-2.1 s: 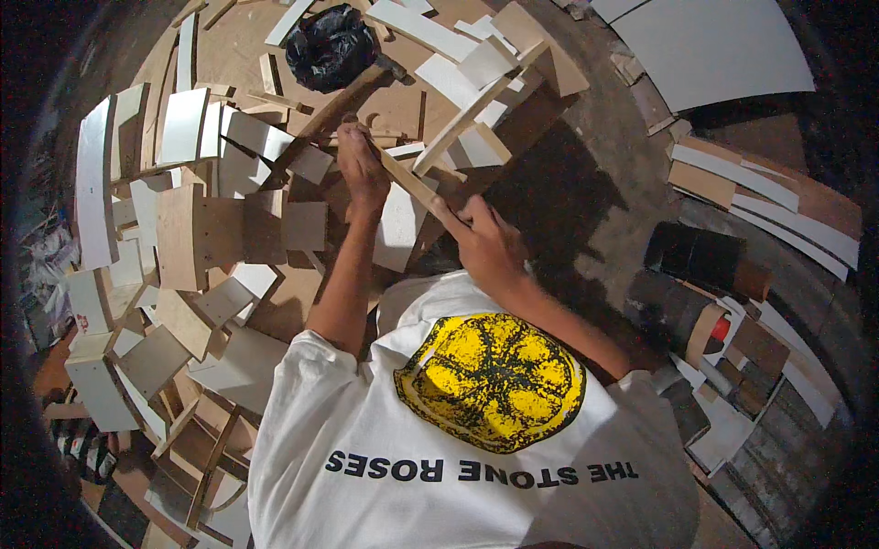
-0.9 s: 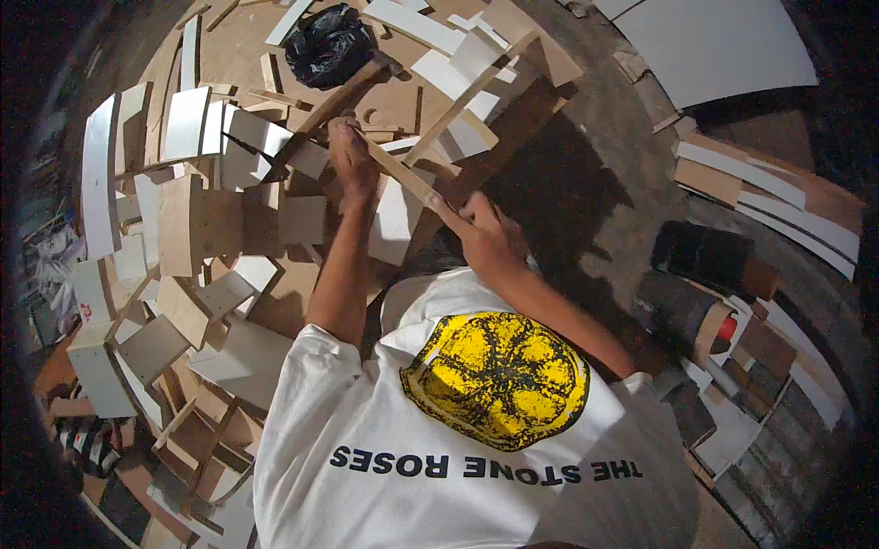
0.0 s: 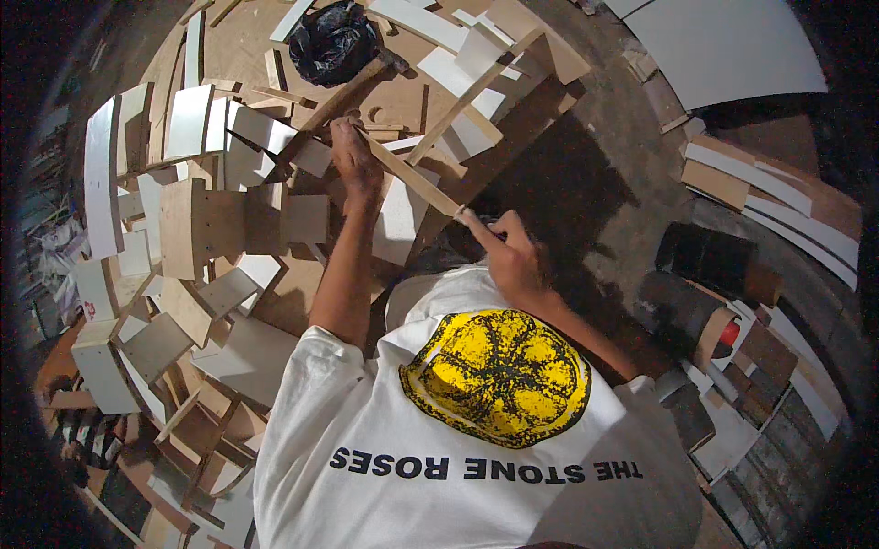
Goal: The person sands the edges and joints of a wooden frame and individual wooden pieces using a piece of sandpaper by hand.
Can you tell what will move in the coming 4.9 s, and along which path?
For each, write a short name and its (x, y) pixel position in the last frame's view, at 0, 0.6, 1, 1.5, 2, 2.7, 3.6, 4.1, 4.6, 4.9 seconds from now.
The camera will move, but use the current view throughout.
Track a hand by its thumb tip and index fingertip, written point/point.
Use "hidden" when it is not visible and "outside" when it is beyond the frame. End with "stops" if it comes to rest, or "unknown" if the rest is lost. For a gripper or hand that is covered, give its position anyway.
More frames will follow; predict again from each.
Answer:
small piece of sandpaper: (461, 213) (446, 205) (423, 182) (394, 160) (386, 160) (363, 134) (367, 133) (379, 144) (380, 152) (363, 130)
left hand: (341, 127)/(360, 128) (351, 133)/(367, 138) (361, 130)/(377, 135) (344, 126)/(376, 128) (351, 131)/(378, 136) (346, 127)/(377, 129) (353, 129)/(386, 137) (341, 122)/(390, 127) (338, 125)/(385, 122) (344, 127)/(385, 130)
right hand: (483, 248)/(464, 217) (476, 229)/(442, 207) (454, 200)/(417, 182) (426, 181)/(394, 161) (419, 183)/(392, 156) (391, 157)/(364, 137) (396, 158)/(366, 135) (403, 173)/(373, 147) (404, 172)/(374, 146) (390, 152)/(361, 129)

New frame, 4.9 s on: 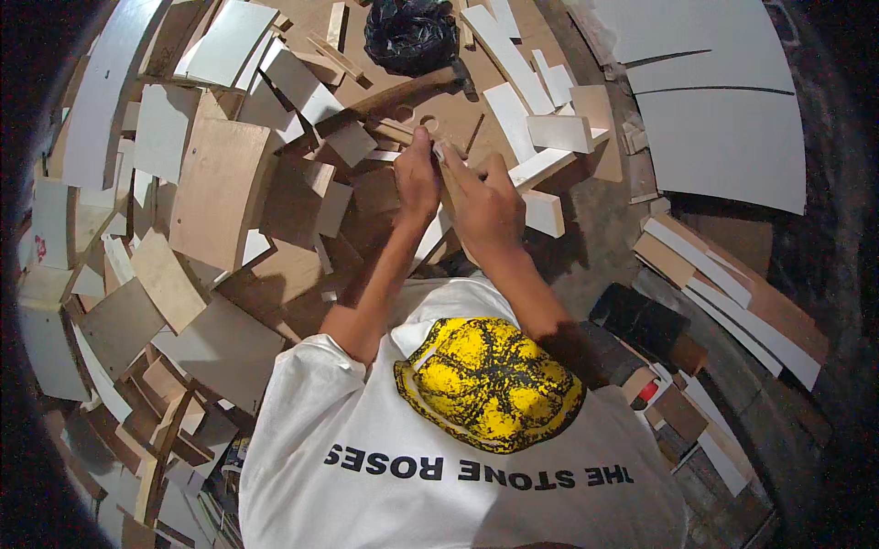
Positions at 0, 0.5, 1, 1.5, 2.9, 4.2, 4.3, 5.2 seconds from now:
wooden shelf frame: (536, 166) (538, 164) (533, 163) (541, 159) (535, 151) (537, 149) (533, 152) (520, 152)
small piece of sandpaper: (442, 148) (445, 149) (456, 166) (441, 137) (425, 145) (463, 149) (483, 158) (457, 196)
left hand: (412, 131)/(446, 149) (417, 127)/(450, 147) (416, 133)/(453, 156) (417, 132)/(454, 153) (397, 131)/(445, 149) (398, 136)/(430, 144) (411, 139)/(433, 142) (464, 230)/(427, 214)
right hand: (459, 181)/(442, 146) (465, 183)/(449, 149) (469, 207)/(450, 170) (468, 168)/(445, 133) (444, 175)/(427, 140) (477, 173)/(464, 141) (492, 180)/(488, 152) (478, 224)/(464, 190)

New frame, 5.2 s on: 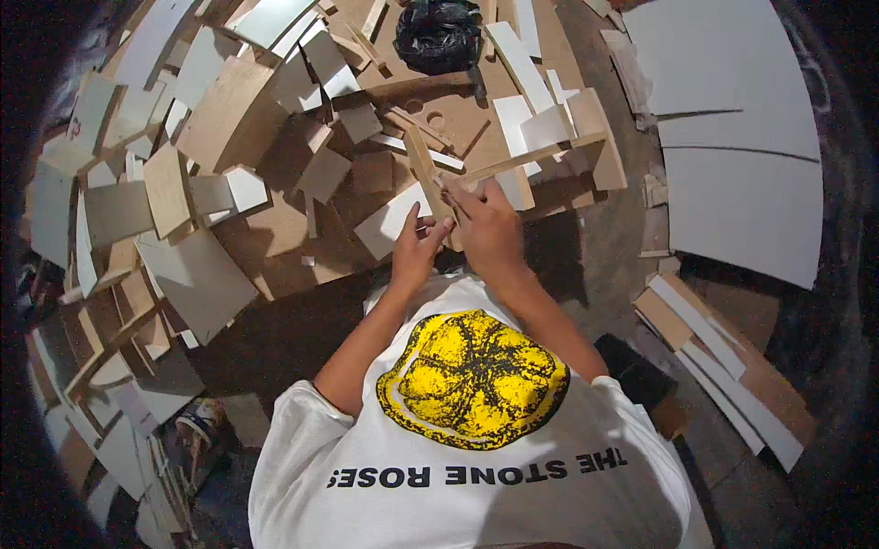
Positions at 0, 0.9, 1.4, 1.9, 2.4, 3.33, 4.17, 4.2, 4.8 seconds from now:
wooden shelf frame: (519, 161) (524, 156) (532, 167) (528, 166) (527, 160) (541, 167) (545, 145) (542, 144) (535, 143)
small piece of sandpaper: (442, 181) (416, 124) (435, 112) (430, 128) (597, 171) (601, 164) (554, 143) (565, 142) (558, 130)
left hand: (449, 223)/(420, 205) (450, 219)/(439, 201) (459, 216)/(439, 189) (453, 216)/(442, 195) (426, 200)/(421, 190) (444, 217)/(424, 194) (478, 146)/(472, 110) (480, 145)/(476, 110) (471, 148)/(473, 114)
right hand: (457, 213)/(449, 177) (428, 152)/(420, 135) (451, 139)/(442, 118) (439, 155)/(439, 136) (599, 184)/(597, 167) (603, 181)/(603, 162) (559, 162)/(562, 139) (560, 160)/(563, 138) (569, 148)/(576, 125)

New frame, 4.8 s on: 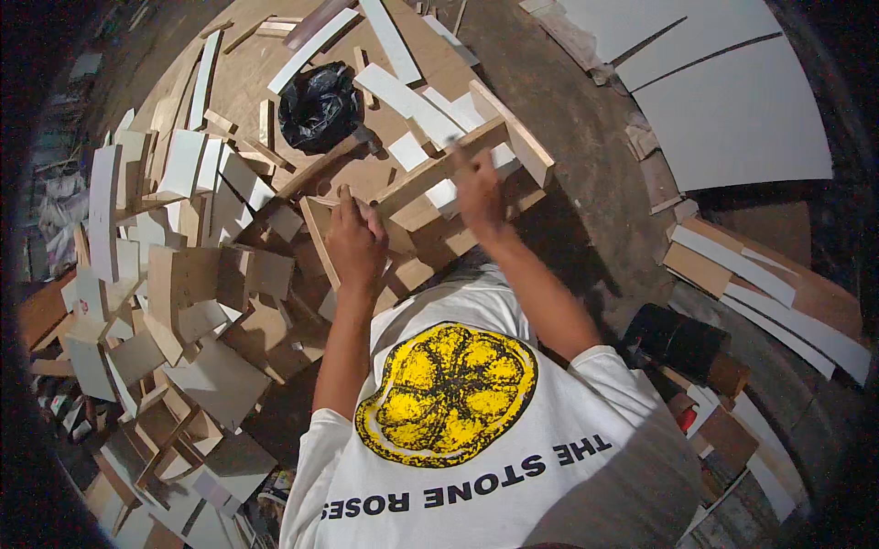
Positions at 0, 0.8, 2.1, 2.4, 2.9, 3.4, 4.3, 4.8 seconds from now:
wooden shelf frame: (423, 177) (422, 173) (413, 180) (414, 177) (408, 179) (405, 182) (409, 176) (412, 175)
small piece of sandpaper: (453, 145) (437, 160) (450, 155) (441, 163) (460, 149) (430, 172) (402, 194) (433, 176)
right hand: (473, 158)/(469, 131) (447, 185)/(436, 157) (459, 180)/(450, 150) (449, 181)/(438, 156) (465, 173)/(455, 150) (441, 202)/(420, 174) (430, 217)/(405, 188) (452, 199)/(431, 173)

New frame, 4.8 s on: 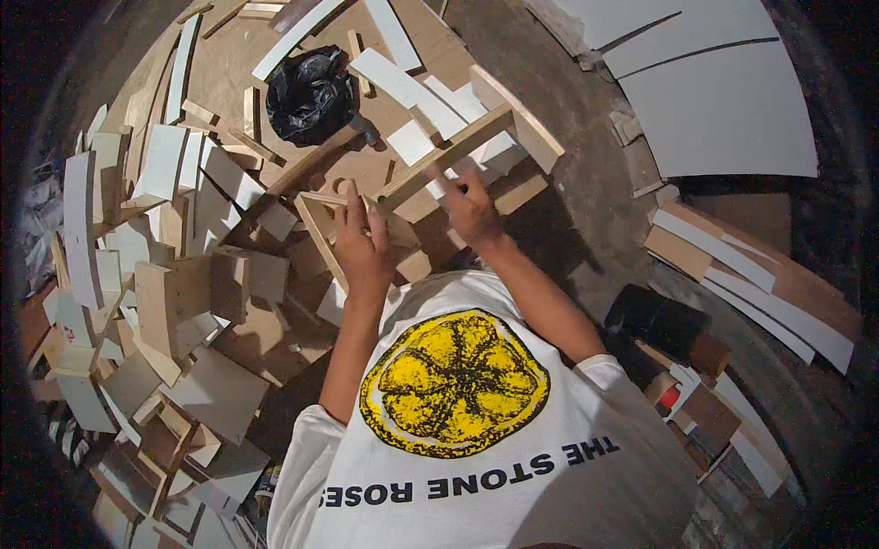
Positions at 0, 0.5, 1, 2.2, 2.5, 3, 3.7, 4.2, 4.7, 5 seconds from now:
wooden shelf frame: (419, 173) (437, 160) (444, 171) (422, 197) (411, 185) (423, 176) (438, 164) (406, 146) (390, 116) (418, 160)
small piece of sandpaper: (435, 172) (496, 111) (470, 146) (468, 126) (458, 114) (548, 148) (540, 80) (526, 60) (484, 55) (514, 87)
left hand: (373, 210)/(352, 179) (372, 209)/(348, 184) (408, 218)/(379, 192) (345, 240)/(344, 238) (327, 224)/(334, 225) (367, 280)/(341, 268) (324, 261)/(318, 268) (280, 205)/(262, 212) (288, 202)/(260, 194) (315, 229)/(295, 220)
right hand: (455, 194)/(434, 169) (504, 139)/(497, 102) (478, 174)/(468, 147) (458, 146)/(462, 113) (449, 132)/(453, 99) (536, 164)/(546, 141) (528, 96)/(543, 95) (505, 75)/(518, 78) (474, 60)/(484, 52) (503, 92)/(515, 93)

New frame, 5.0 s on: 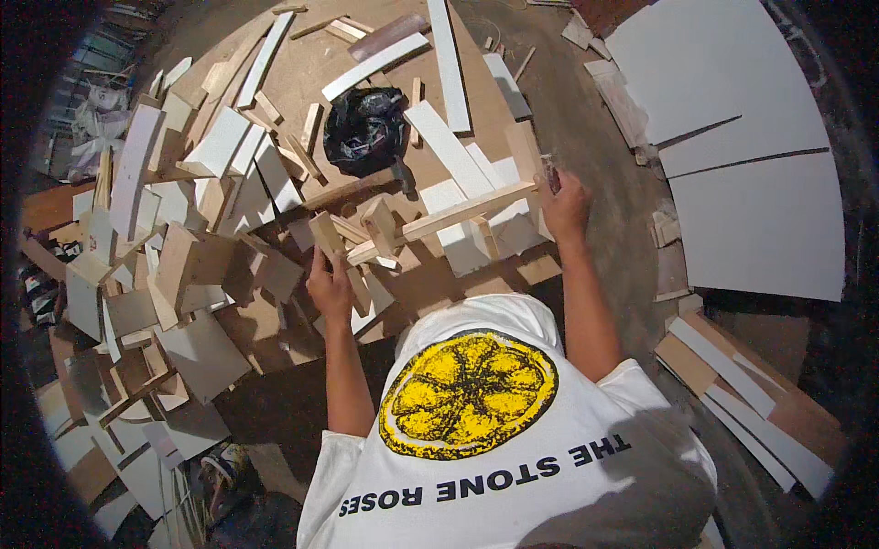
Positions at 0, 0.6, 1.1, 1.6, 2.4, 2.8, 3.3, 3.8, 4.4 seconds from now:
wooden shelf frame: (442, 220) (439, 223) (422, 229) (426, 235) (410, 252) (411, 258) (402, 260) stops
small piece of sandpaper: (551, 173) (536, 169) (535, 181) (488, 227) (459, 238) (458, 236) (440, 242) (455, 246) (438, 257)
left hand: (336, 251)/(322, 236) (329, 247)/(318, 237) (345, 276)/(321, 258) (357, 216)/(329, 191) (367, 261)/(366, 252) (373, 269)/(370, 258) (376, 274)/(372, 264) (378, 282)/(372, 273) (379, 280)/(373, 272)
right hand: (538, 175)/(551, 179) (525, 179)/(538, 181) (517, 191)/(528, 188) (491, 236)/(488, 215) (475, 242)/(467, 233) (470, 249)/(468, 231) (436, 263)/(445, 258) (444, 254)/(461, 255) (436, 271)/(449, 264)

